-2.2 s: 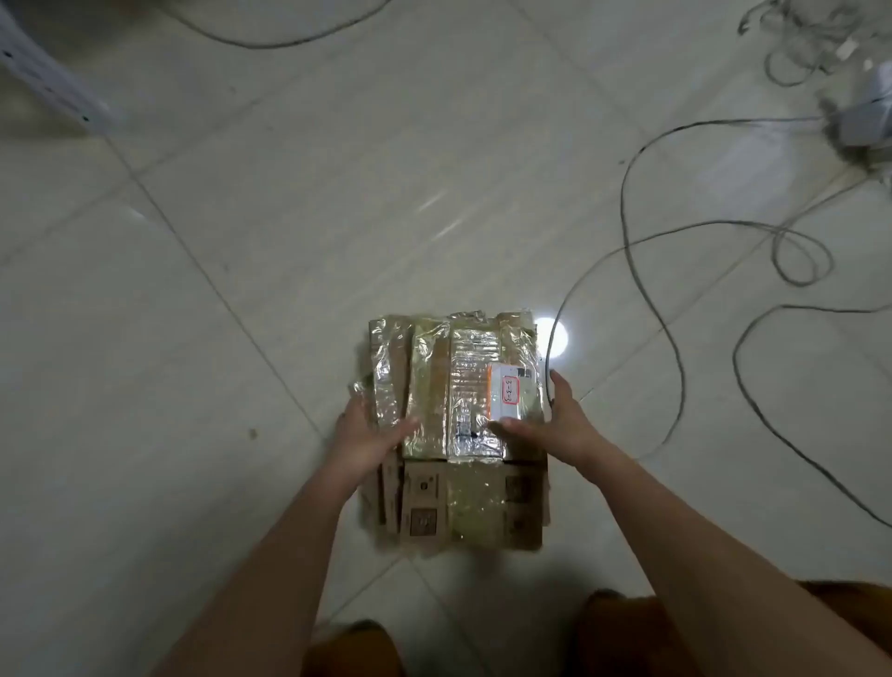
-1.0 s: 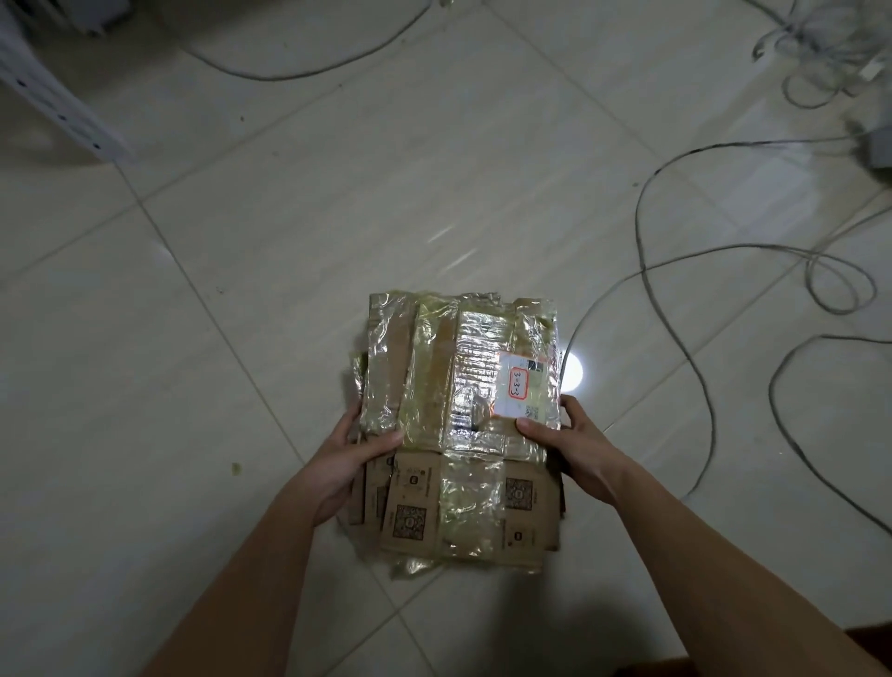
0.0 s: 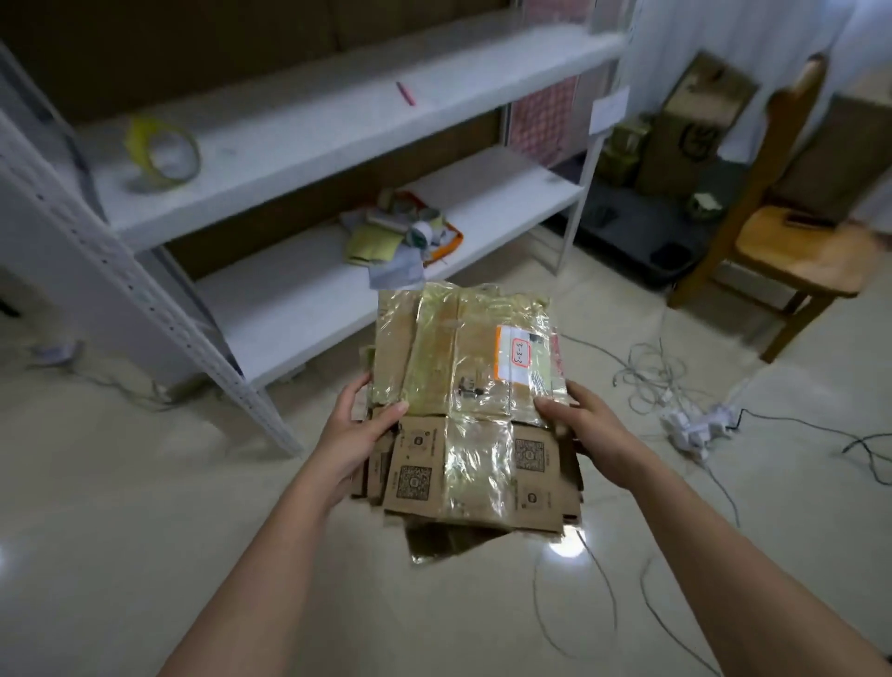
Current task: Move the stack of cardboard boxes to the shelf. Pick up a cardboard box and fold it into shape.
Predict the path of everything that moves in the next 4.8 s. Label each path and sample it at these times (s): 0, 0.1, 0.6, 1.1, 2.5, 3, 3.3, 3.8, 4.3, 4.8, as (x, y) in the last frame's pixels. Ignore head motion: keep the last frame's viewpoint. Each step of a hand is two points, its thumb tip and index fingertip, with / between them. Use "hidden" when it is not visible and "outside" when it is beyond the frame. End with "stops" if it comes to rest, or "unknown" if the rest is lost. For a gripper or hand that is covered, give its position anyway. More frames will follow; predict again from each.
stack of flattened cardboard boxes: (468, 416) (457, 366) (439, 139) (374, 62) (335, 63) (336, 70) (336, 70) (336, 63) (374, 46) (389, 29)
small cardboard box with red-marked label: (477, 412) (464, 359) (447, 136) (382, 59) (336, 60) (337, 57) (337, 57) (337, 57) (375, 51) (390, 37)
pink utility knife: (406, 93) (406, 93) (406, 93) (406, 93) (406, 93) (406, 86) (409, 84) (417, 59) (414, 25) outside
left hand: (407, 404)/(373, 371) (390, 345)/(354, 312) (379, 127)/(335, 120) (331, 41)/(298, 47) (300, 51)/(275, 66) (266, 38)/(274, 74) (264, 23)/(255, 70) (304, 34)/(281, 56) (345, 23)/(315, 44) (342, 14)/(315, 22)
right hand: (534, 402)/(533, 386) (526, 349)/(527, 338) (496, 116)/(497, 117) (426, 42)/(426, 52) (369, 31)/(374, 50) (398, 74)/(418, 77) (408, 68)/(422, 67) (417, 53)/(426, 56) (417, 15)/(417, 26) outside

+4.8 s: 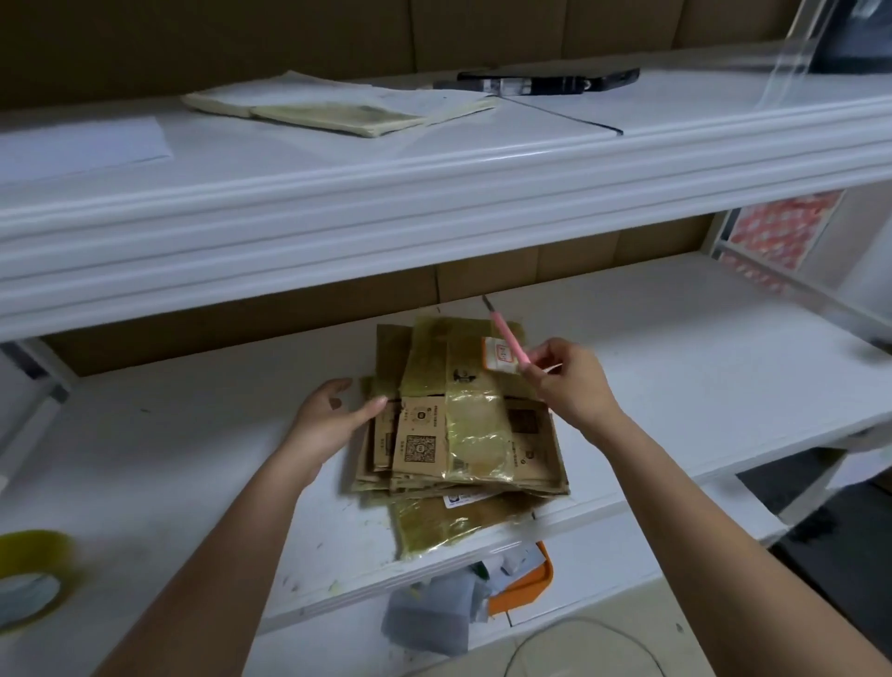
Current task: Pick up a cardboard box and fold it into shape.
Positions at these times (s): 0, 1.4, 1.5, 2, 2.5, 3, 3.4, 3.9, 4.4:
stack of flattened cardboard boxes: (457, 430) (437, 431) (439, 429) (465, 421) (541, 398) (513, 405) stops
small cardboard box with red-marked label: (471, 402) (462, 399) (465, 398) (485, 399) (549, 374) (463, 363) (358, 451) (357, 458) (347, 465)
pink utility knife: (510, 339) (225, 500) (205, 512) stops
left hand: (386, 395)/(354, 375) (287, 442)/(280, 443) (326, 419)/(326, 414) (428, 428)/(388, 384) (522, 405)/(459, 359) (400, 390)/(393, 381) (299, 467)/(272, 455) (335, 550)/(327, 469) (326, 555)/(315, 473)
right hand: (518, 363)/(522, 367) (422, 395)/(459, 356) (433, 394)/(480, 353) (501, 404)/(535, 368) (588, 367)/(604, 346) (518, 330)/(519, 299) (413, 415)/(422, 374) (387, 490)/(383, 448) (384, 509)/(399, 463)

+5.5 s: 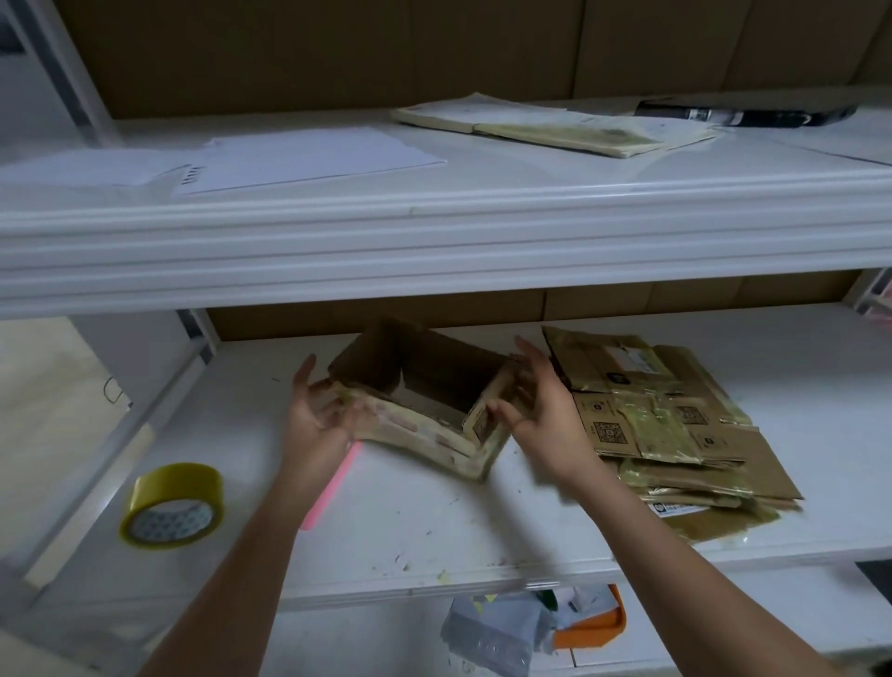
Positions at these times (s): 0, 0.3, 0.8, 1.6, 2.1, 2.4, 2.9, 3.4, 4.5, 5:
small cardboard box with red-marked label: (425, 398) (439, 431) (445, 442) (449, 472) (448, 472) (451, 469) (452, 475) (447, 494) (403, 503) (397, 507)
left hand: (359, 407)/(324, 359) (378, 415)/(367, 382) (387, 437)/(389, 440) (387, 456)/(379, 384) (379, 460)/(389, 444) (381, 441)/(395, 431) (371, 446)/(386, 441) (378, 469)/(386, 467) (343, 470)/(343, 456) (337, 472)/(333, 441)
right hand: (490, 399)/(513, 337) (500, 399)/(511, 379) (495, 432)/(476, 427) (485, 434)/(497, 388) (507, 433)/(495, 412) (504, 425)/(494, 408) (501, 423)/(487, 412) (493, 455)/(482, 441) (472, 453)/(461, 438) (477, 465)/(466, 446)

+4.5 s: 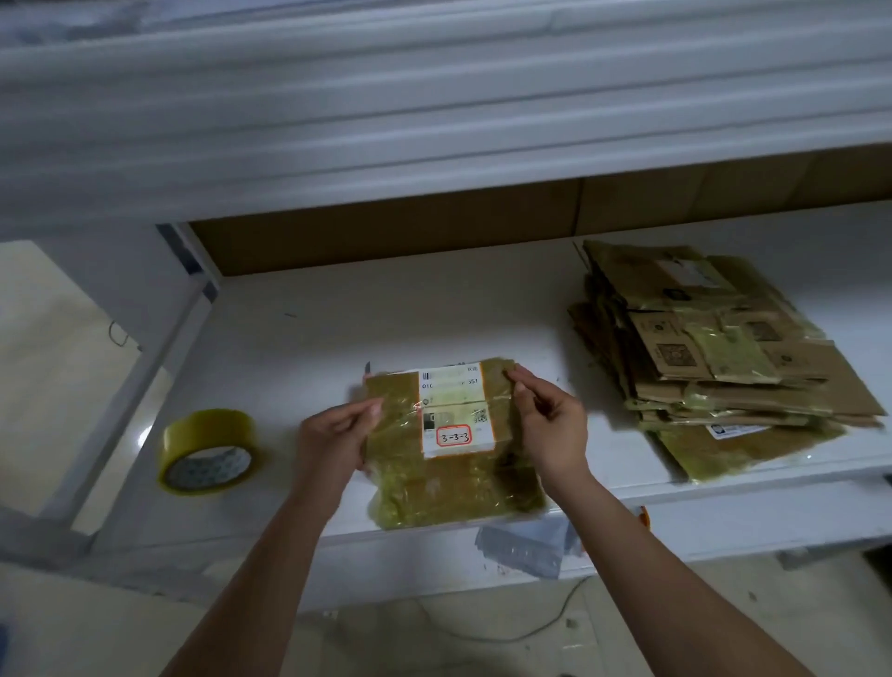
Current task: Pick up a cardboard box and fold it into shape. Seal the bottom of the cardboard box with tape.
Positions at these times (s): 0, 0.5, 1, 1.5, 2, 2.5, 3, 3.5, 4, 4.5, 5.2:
roll of yellow tape: (208, 451) (208, 451) (208, 451) (208, 451) (214, 452) (210, 451) (207, 447) (178, 394) (383, 368) (425, 379) (440, 379)
left hand: (380, 408)/(378, 393) (372, 410)/(363, 378) (368, 398)/(367, 369) (299, 387)/(309, 371) (211, 451)/(209, 415) (194, 451)/(208, 412) (193, 447)/(185, 411) (143, 392)/(137, 350) (387, 343)/(399, 313) (405, 419)/(400, 370) (420, 408)/(422, 363)
right hand: (517, 384)/(504, 369) (522, 396)/(510, 377) (505, 386)/(511, 376) (480, 361)/(480, 344) (295, 433)/(281, 415) (304, 417)/(292, 424) (311, 411)/(284, 420) (270, 325)/(272, 328) (480, 344)/(479, 331) (527, 372)/(524, 359) (530, 390)/(538, 391)

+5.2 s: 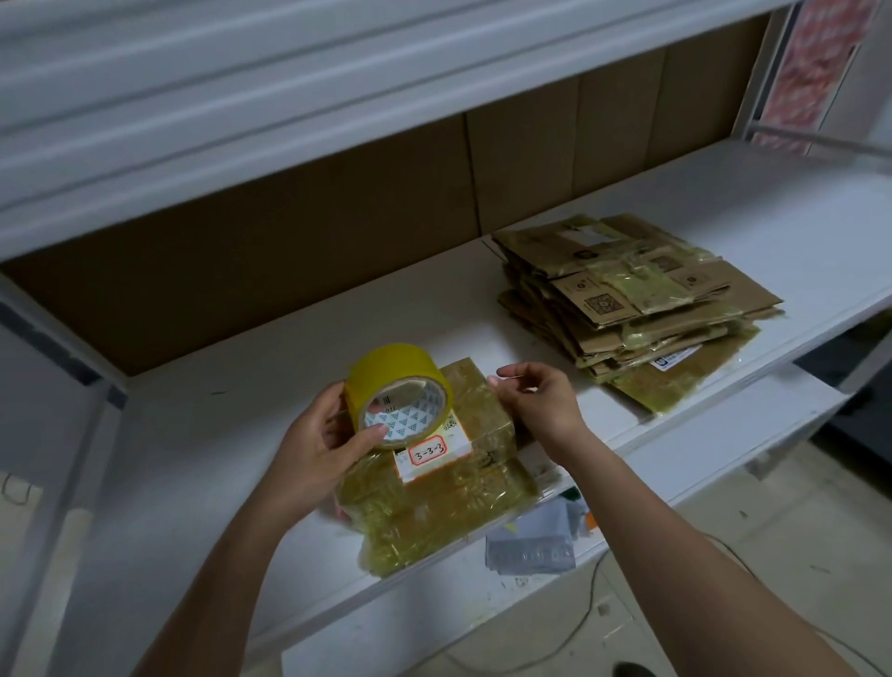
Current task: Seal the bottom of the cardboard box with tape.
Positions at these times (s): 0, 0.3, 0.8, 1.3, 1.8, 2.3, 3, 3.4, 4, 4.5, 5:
small cardboard box with red-marked label: (439, 468) (439, 468) (430, 477) (422, 470) (410, 466) (406, 457) (394, 457) (407, 419) (414, 404) (414, 401) (406, 402)
roll of yellow tape: (399, 396) (397, 396) (401, 397) (339, 423) (260, 474) (269, 532) (280, 554) (306, 519) (337, 531) (347, 534) (350, 525)
left hand: (387, 431)/(375, 386) (387, 433)/(379, 391) (387, 429)/(366, 370) (333, 435)/(314, 372) (273, 462)/(274, 406) (296, 493)/(295, 466) (293, 501)/(305, 484) (311, 449)/(320, 445) (345, 461)/(349, 462) (353, 464)/(359, 467) (318, 505)/(315, 510)
right hand: (490, 381)/(498, 380) (512, 372)/(502, 365) (455, 465)/(470, 371) (434, 469)/(441, 372) (402, 482)/(409, 378) (429, 474)/(412, 383) (387, 502)/(382, 394) (402, 471)/(391, 382) (392, 437)/(405, 379) (368, 438)/(411, 389) (361, 441)/(405, 380)

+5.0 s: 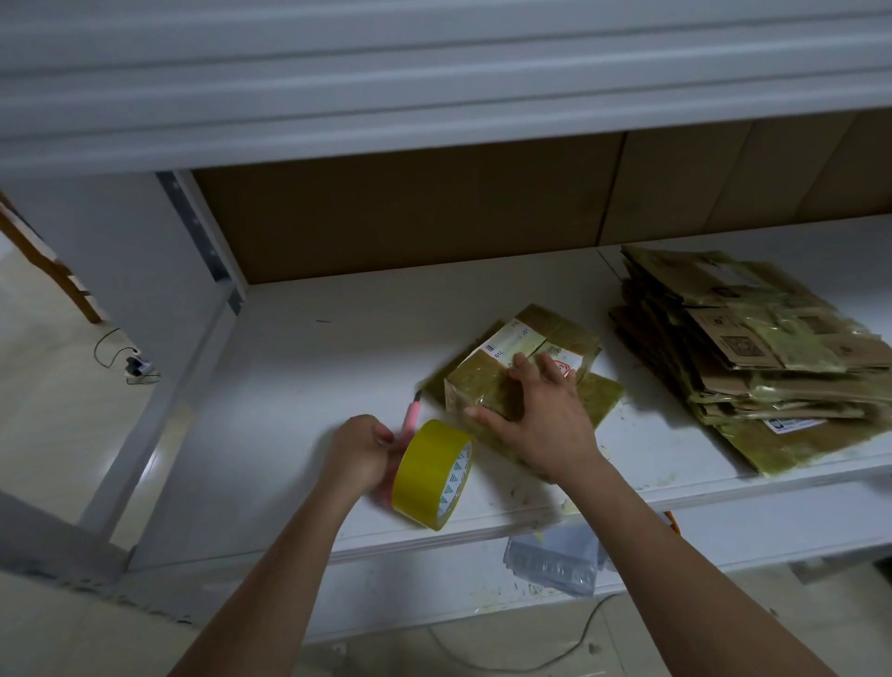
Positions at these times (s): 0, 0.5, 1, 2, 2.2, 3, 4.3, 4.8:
small cardboard box with red-marked label: (519, 380) (526, 374) (526, 374) (500, 378) (498, 374) (468, 383) stops
pink utility knife: (407, 430) (399, 400) (567, 396) (481, 413) (480, 408) (469, 392) (488, 403) (474, 427)
roll of yellow tape: (432, 475) (432, 475) (434, 477) (408, 486) (400, 479) (383, 493) (381, 497) (376, 502)
left hand: (399, 447)/(394, 451) (404, 390)/(410, 395) (470, 417)/(458, 415) (438, 421)/(432, 439) (432, 410)/(424, 430) (407, 423)/(406, 434) (404, 434)/(407, 440) (400, 436)/(403, 445)
right hand: (469, 402)/(512, 360) (488, 382)/(481, 337) (526, 373)/(533, 385) (455, 445)/(459, 402) (477, 420)/(460, 397) (495, 357)/(463, 351) (494, 378)/(479, 404) (475, 400)/(479, 430)

